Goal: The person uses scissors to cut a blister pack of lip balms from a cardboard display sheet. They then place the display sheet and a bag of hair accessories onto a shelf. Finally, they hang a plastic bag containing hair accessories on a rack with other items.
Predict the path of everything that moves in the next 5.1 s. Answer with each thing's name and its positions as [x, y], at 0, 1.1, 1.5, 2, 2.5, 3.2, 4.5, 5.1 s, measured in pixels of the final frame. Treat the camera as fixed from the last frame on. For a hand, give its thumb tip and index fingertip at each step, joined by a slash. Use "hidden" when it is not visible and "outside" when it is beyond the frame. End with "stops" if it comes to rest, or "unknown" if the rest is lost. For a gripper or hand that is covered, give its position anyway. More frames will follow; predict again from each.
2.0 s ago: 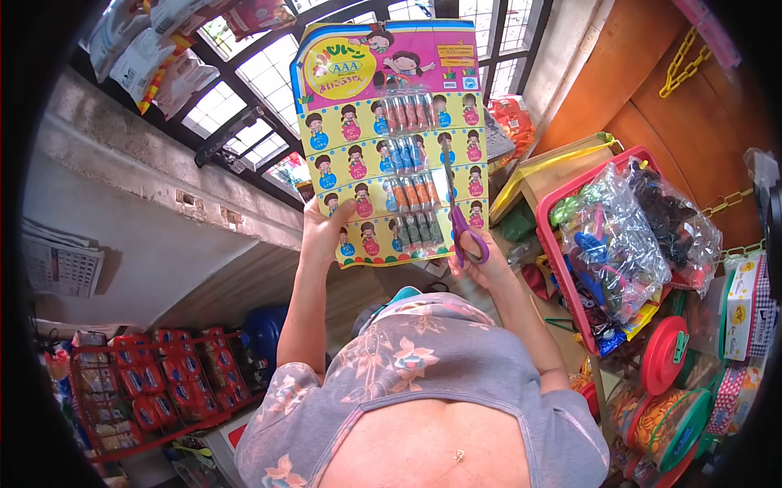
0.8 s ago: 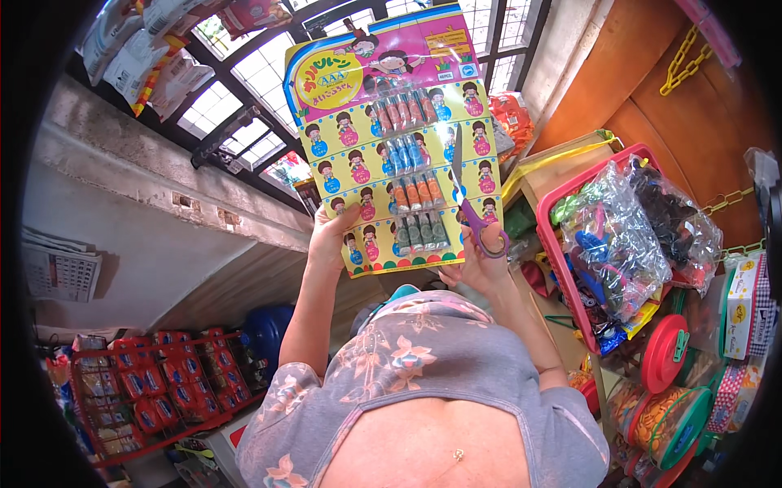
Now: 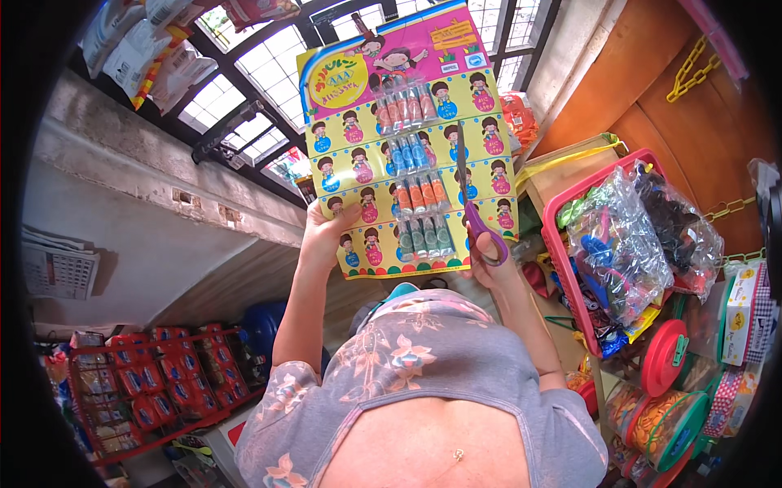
purple-handled scissors: [472, 210] [463, 213] [463, 220] [455, 226] [446, 229] [462, 230] [454, 235] [445, 222]
display card with blister-packed tubes: [407, 149] [402, 156] [399, 160] [390, 167] [378, 183] [392, 166] [389, 170] [390, 179]
left hand: [359, 208]/[359, 192] [346, 210]/[346, 191] [347, 218]/[347, 200] [342, 224]/[344, 205] [336, 234]/[343, 208] [349, 224]/[350, 207] [351, 231]/[350, 216] [345, 238]/[347, 221]
right hand: [491, 234]/[458, 233] [493, 247]/[456, 244] [461, 254]/[452, 244] [459, 255]/[443, 249] [506, 252]/[443, 268] [459, 243]/[440, 229] [459, 252]/[441, 244] [447, 244]/[437, 244]

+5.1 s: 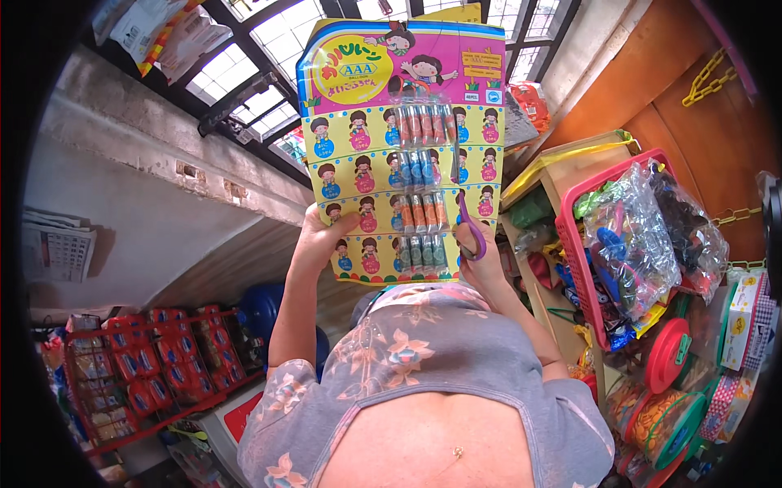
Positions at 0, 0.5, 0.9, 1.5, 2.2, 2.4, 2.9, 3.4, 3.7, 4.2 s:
purple-handled scissors: [463, 205] [461, 194] [459, 186] [466, 168] [464, 105] [460, 86] [455, 77] [481, 66] [498, 72] [575, 89]
display card with blister-packed tubes: [408, 159] [408, 168] [405, 169] [412, 173] [405, 145] [403, 136] [399, 127] [385, 117] [406, 123] [400, 187]
yellow cardboard strip with pink top: hidden hidden hidden hidden hidden hidden hidden [471, 145] [485, 146] [475, 205]
left hand: [359, 217]/[361, 200] [360, 222]/[363, 208] [357, 225]/[361, 210] [364, 227]/[370, 213] [364, 197]/[366, 182] [369, 190]/[372, 174] [374, 178]/[374, 165] [368, 175]/[363, 155] [386, 178]/[385, 159] [353, 239]/[355, 209]
right hand: [464, 228]/[453, 227] [463, 211]/[455, 216] [466, 207]/[444, 203] [468, 189]/[453, 189] [464, 117]/[451, 122] [457, 104]/[450, 112] [454, 89]/[447, 100] [479, 72]/[461, 78] [468, 100]/[474, 86] [538, 92]/[559, 71]

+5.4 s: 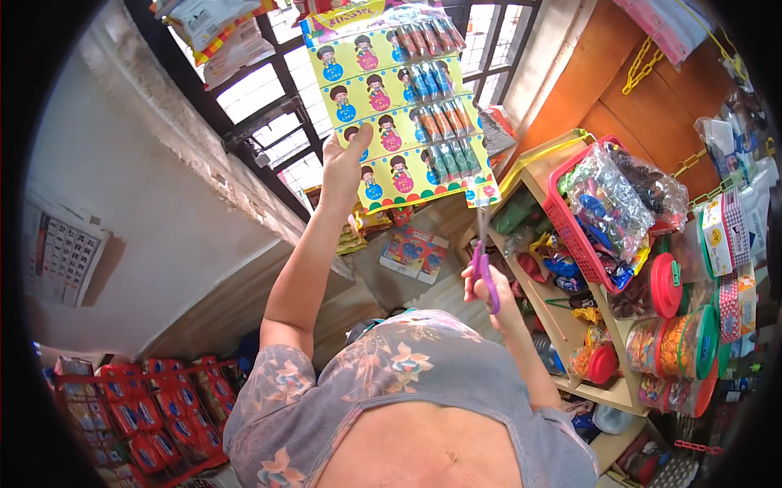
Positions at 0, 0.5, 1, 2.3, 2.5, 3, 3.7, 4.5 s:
purple-handled scissors: [483, 259] [459, 240] [454, 237] [453, 228] [451, 231] [442, 230] [442, 220] [441, 201]
display card with blister-packed tubes: [403, 104] [435, 102] [435, 100] [453, 133] [448, 135] [423, 154] [416, 169] [417, 165]
left hand: [370, 126]/[375, 118] [405, 127]/[406, 117] [406, 125]/[405, 116] [421, 160]/[418, 151] [417, 163]/[417, 153] [406, 180]/[406, 169] [396, 165]/[395, 156] [397, 163]/[397, 155]
right hand: [477, 282]/[468, 275] [454, 268]/[450, 263] [449, 262]/[445, 263] [445, 248]/[436, 249] [443, 253]/[437, 256] [442, 242]/[432, 255] [452, 222]/[432, 244] [443, 194]/[430, 215]

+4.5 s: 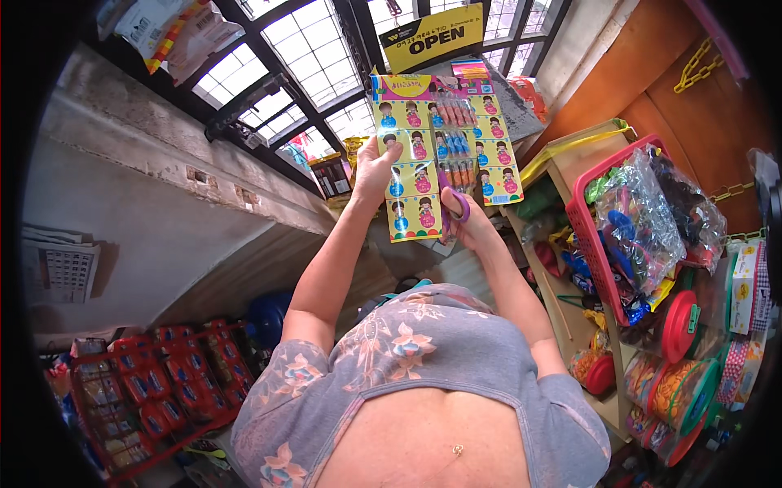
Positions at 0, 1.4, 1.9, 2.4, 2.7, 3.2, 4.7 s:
purple-handled scissors: [447, 193] [455, 159] [471, 151] [538, 142] [500, 92] [501, 120] [433, 215]
display card with blister-packed tubes: [424, 146] [437, 146] [447, 129] [410, 115] [393, 119] [379, 133] [392, 162]
yellow cardboard strip with pink top: [491, 138] [491, 138] [491, 138] [514, 119] [501, 131] [466, 195] [466, 195]
left hand: [401, 144]/[402, 134] [401, 114]/[401, 115] [411, 71]/[409, 64] [361, 70]/[359, 60] [337, 87]/[334, 69] [313, 94]/[306, 76] [317, 125]/[307, 96]
right hand: [449, 187]/[434, 206] [455, 164]/[445, 176] [472, 162]/[463, 166] [524, 156]/[522, 151] [494, 108]/[504, 107] [513, 149]/[486, 151] [484, 237]/[418, 258]

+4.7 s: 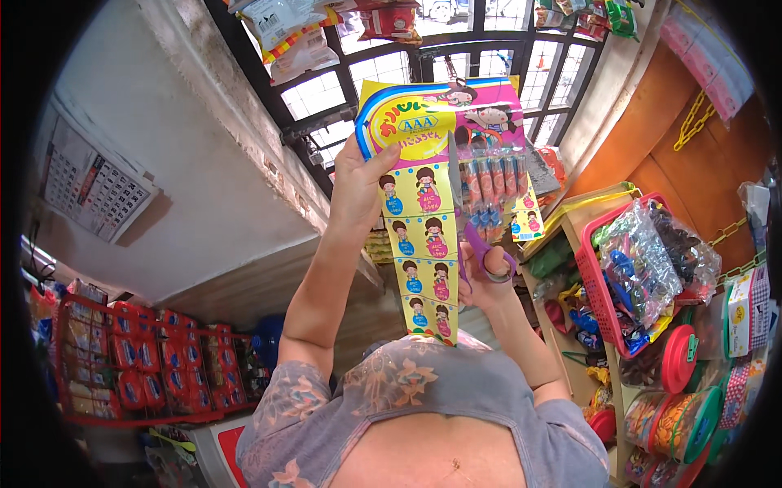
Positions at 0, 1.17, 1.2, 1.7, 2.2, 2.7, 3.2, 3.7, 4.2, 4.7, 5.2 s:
purple-handled scissors: [470, 229] [467, 236] [466, 236] [464, 226] [466, 246] [459, 247] [453, 249] [456, 241] [466, 206] [486, 135] [491, 129]
display card with blister-packed tubes: [446, 183] [457, 193] [456, 193] [443, 185] [433, 191] [430, 192] [428, 192] [435, 182] [457, 177] [470, 125] [473, 133]
left hand: [398, 144]/[393, 122] [406, 149]/[405, 122] [408, 150]/[408, 123] [407, 161]/[405, 135] [397, 166]/[394, 142] [394, 169]/[390, 151] [395, 173]/[392, 149] [406, 164]/[401, 139] [430, 162]/[426, 135] [454, 112]/[454, 96] [469, 118]/[469, 101]
right hand: [508, 250]/[453, 264] [495, 267]/[444, 256] [499, 267]/[444, 254] [478, 251]/[441, 240] [457, 268]/[463, 263] [454, 269]/[455, 268] [447, 270]/[444, 266] [447, 262]/[444, 259] [463, 229]/[442, 208] [476, 142]/[462, 137] [487, 129]/[473, 122]

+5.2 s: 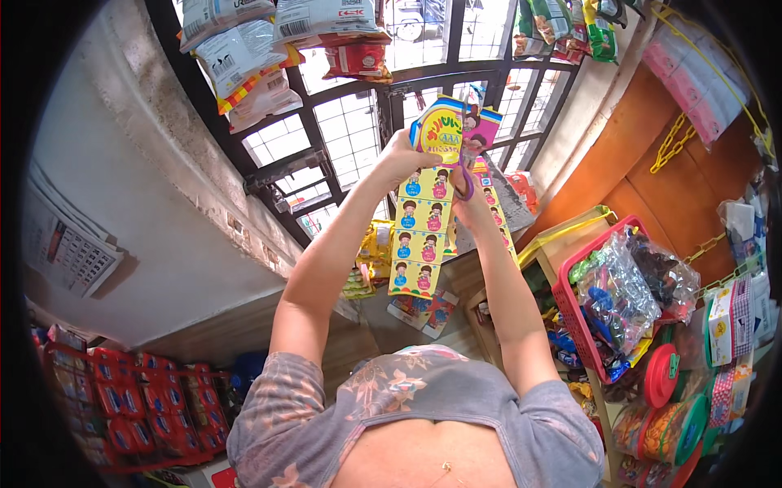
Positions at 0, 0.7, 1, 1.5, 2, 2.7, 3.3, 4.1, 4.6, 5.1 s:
purple-handled scissors: [463, 168] [478, 169] [532, 184] [493, 189] [489, 186] [476, 193] hidden hidden [597, 252] hidden
display card with blister-packed tubes: [445, 177] [458, 189] [458, 189] [439, 210] [419, 183] [385, 231] [450, 238] [703, 267] [686, 254] [701, 225]
yellow cardboard strip with round AAA logo: hidden [426, 192] [490, 222] [485, 226] [466, 266] stops
left hand: [441, 161]/[441, 142] [431, 145]/[427, 127] [465, 162]/[457, 155] [443, 184]/[441, 171] [414, 186]/[412, 152] [376, 220]/[374, 189] [441, 218]/[450, 198] [724, 223]/[723, 216] [716, 208]/[717, 202] [712, 189]/[717, 180]
right hand: [460, 170]/[444, 161] [469, 178]/[464, 182] [500, 203]/[509, 193] [505, 202]/[507, 197] [486, 195]/[497, 193] [482, 207]/[484, 202] [510, 206]/[518, 164] [716, 274]/[737, 238] [729, 265]/[738, 245] [670, 362]/[677, 360]

